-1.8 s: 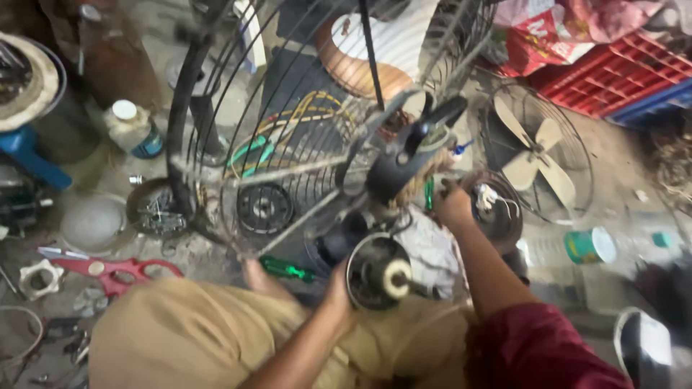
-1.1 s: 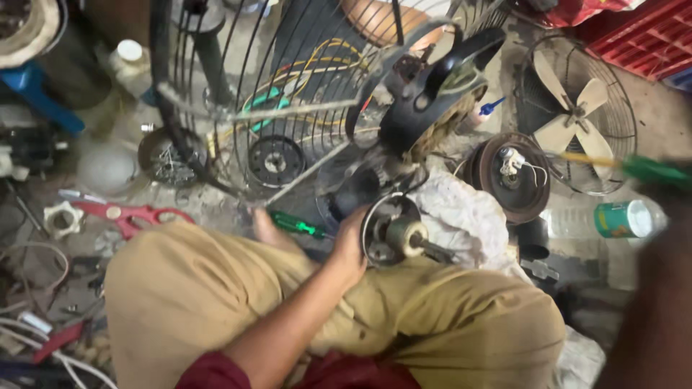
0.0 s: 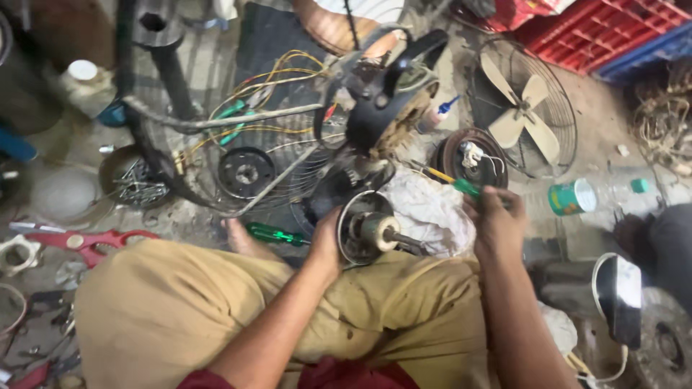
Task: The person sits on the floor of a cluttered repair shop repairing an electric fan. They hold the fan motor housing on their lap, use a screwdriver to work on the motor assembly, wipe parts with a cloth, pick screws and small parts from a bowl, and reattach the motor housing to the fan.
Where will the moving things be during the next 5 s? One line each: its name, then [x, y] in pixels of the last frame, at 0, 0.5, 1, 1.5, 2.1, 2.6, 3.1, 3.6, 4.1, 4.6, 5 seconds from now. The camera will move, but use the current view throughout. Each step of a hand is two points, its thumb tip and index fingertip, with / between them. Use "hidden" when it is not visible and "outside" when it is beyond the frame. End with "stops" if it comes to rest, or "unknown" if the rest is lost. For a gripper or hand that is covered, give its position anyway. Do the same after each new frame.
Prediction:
round motor end housing with rotor and shaft: [369, 228] [360, 235] [360, 235] [370, 243] [366, 236] [362, 237] [368, 239] [371, 240] [373, 240] stops
long screwdriver with green handle and yellow shaft: [454, 183] [447, 231] [447, 231] [447, 231] [438, 224] [433, 220] [476, 203] [500, 312] [504, 290] [508, 283] [507, 278]
dirty white cloth: [428, 211] [524, 162] [539, 197] [522, 210] stops
left hand: [344, 202]/[360, 202] [338, 213]/[355, 209] [337, 214]/[354, 209] [345, 219]/[359, 215] [350, 217]/[370, 213] [348, 210]/[370, 211] [349, 213]/[375, 213] [360, 209]/[375, 205] stops
right hand: [488, 183]/[493, 181] [531, 150]/[551, 138] [541, 195]/[571, 177] [433, 242]/[449, 250] [413, 242]/[430, 253] [413, 249]/[415, 257] [498, 234]/[504, 231] [565, 378]/[562, 342] [596, 357]/[576, 323] [596, 346]/[581, 316] [595, 335]/[584, 316]

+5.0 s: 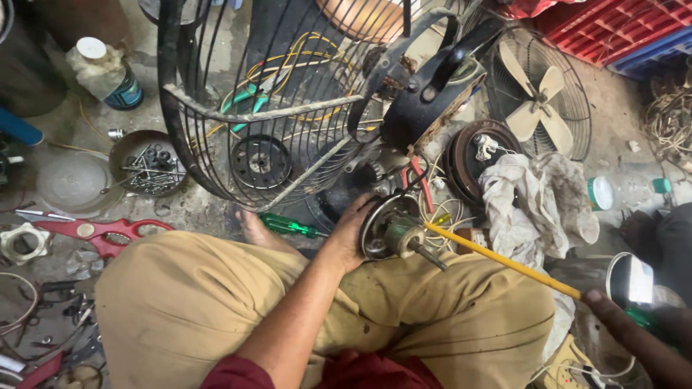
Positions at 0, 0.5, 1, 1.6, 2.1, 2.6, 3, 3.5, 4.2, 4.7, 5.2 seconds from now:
round motor end housing with rotor and shaft: [393, 229] [390, 222] [371, 222] [377, 221] [379, 220] [385, 225] stops
long screwdriver with green handle and yellow shaft: [524, 270] [547, 264] [612, 273] [576, 264] [575, 284] [582, 291] [602, 277] [616, 299] [637, 300] [490, 211] [500, 198]
left hand: [381, 199]/[390, 192] [374, 197]/[395, 198] [364, 201]/[390, 198] [368, 200]/[393, 197] [366, 199]/[391, 197] [375, 203]/[397, 203] [378, 198]/[397, 196] [375, 199]/[395, 197] [376, 199]/[398, 198] [372, 191]/[389, 190] [371, 186]/[388, 188]
right hand: [613, 328]/[603, 310] [643, 306]/[651, 304] outside outside [661, 318]/outside [622, 336]/outside [666, 315]/outside [649, 315]/outside [663, 298]/outside [471, 214]/[472, 193] [448, 208]/[448, 202]

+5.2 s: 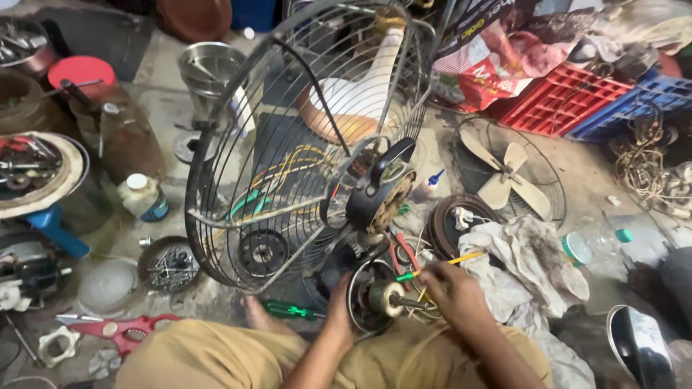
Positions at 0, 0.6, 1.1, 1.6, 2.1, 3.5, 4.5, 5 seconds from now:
round motor end housing with rotor and shaft: [375, 296] [376, 293] [371, 287] [359, 295] stops
small yellow screwdriver: hidden hidden hidden hidden hidden [447, 193] [437, 189] [435, 208]
left hand: [358, 265]/[373, 266] [355, 268]/[370, 264] [351, 264]/[366, 260] [346, 273]/[370, 267] [340, 273]/[358, 273] [342, 275]/[359, 274] [346, 272]/[363, 270] [347, 268]/[366, 266]
right hand: [428, 279]/[429, 273] [415, 306]/[422, 300] [417, 274]/[430, 273] [423, 283]/[420, 276] [451, 281]/[449, 276] [465, 209]/[462, 190] [458, 209]/[453, 188] [450, 225]/[446, 207]

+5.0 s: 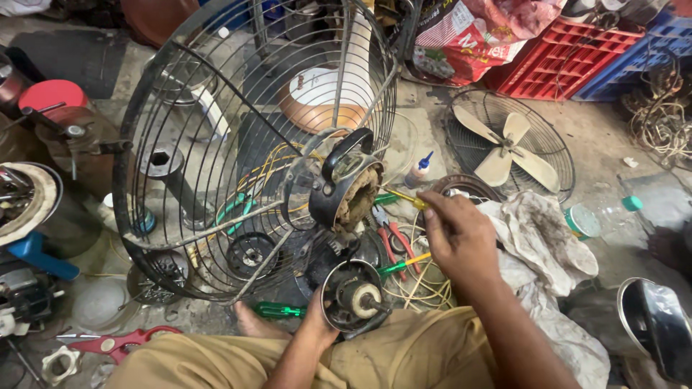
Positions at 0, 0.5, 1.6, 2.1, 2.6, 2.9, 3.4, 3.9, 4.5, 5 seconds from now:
small yellow screwdriver: [413, 200] [401, 231] [400, 245] [377, 249] [369, 253] [377, 253] [380, 239] [374, 230] [375, 213] [418, 218]
left hand: [336, 268]/[356, 264] [337, 266]/[357, 264] [339, 265]/[356, 262] [351, 263]/[374, 264] [352, 267]/[372, 259] [354, 268]/[371, 257] [353, 266]/[378, 265] [351, 265]/[373, 264] [340, 264]/[365, 265] [343, 267]/[364, 264]
right hand: [429, 217]/[423, 198] [405, 237]/[401, 220] [400, 255]/[393, 233] [382, 264]/[380, 240] [370, 266]/[369, 240] [381, 270]/[378, 241] [373, 247]/[379, 214] [376, 229]/[373, 223] [359, 221]/[356, 233] [401, 227]/[405, 228]

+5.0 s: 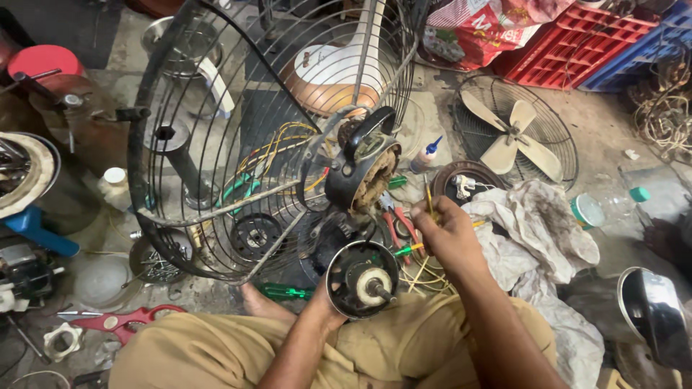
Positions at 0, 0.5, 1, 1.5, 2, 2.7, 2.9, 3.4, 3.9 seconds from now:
small yellow screwdriver: [430, 202] [380, 200] [399, 208] [407, 183] [420, 176] [431, 158] [413, 155] [407, 182] [428, 175]
right hand: [413, 210]/[416, 212] [370, 212]/[362, 224] [408, 212]/[403, 194] [405, 207]/[407, 190] [420, 190]/[414, 172] [434, 166]/[426, 148] [431, 173]/[421, 154] [429, 191]/[416, 175] [417, 181]/[427, 171]

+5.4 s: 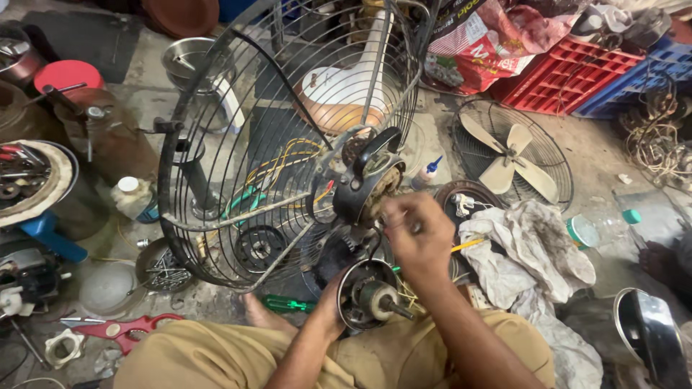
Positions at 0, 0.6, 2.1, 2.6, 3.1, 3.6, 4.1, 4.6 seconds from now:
small yellow screwdriver: [398, 216] [395, 219] [433, 194] [426, 223] [399, 241] [422, 255] hidden hidden
right hand: [392, 197]/[392, 197] [379, 218]/[386, 203] [429, 213]/[430, 195] [426, 222]/[423, 208] [410, 175]/[403, 186] [410, 202]/[411, 210] [397, 195]/[401, 195] [388, 196]/[392, 203]

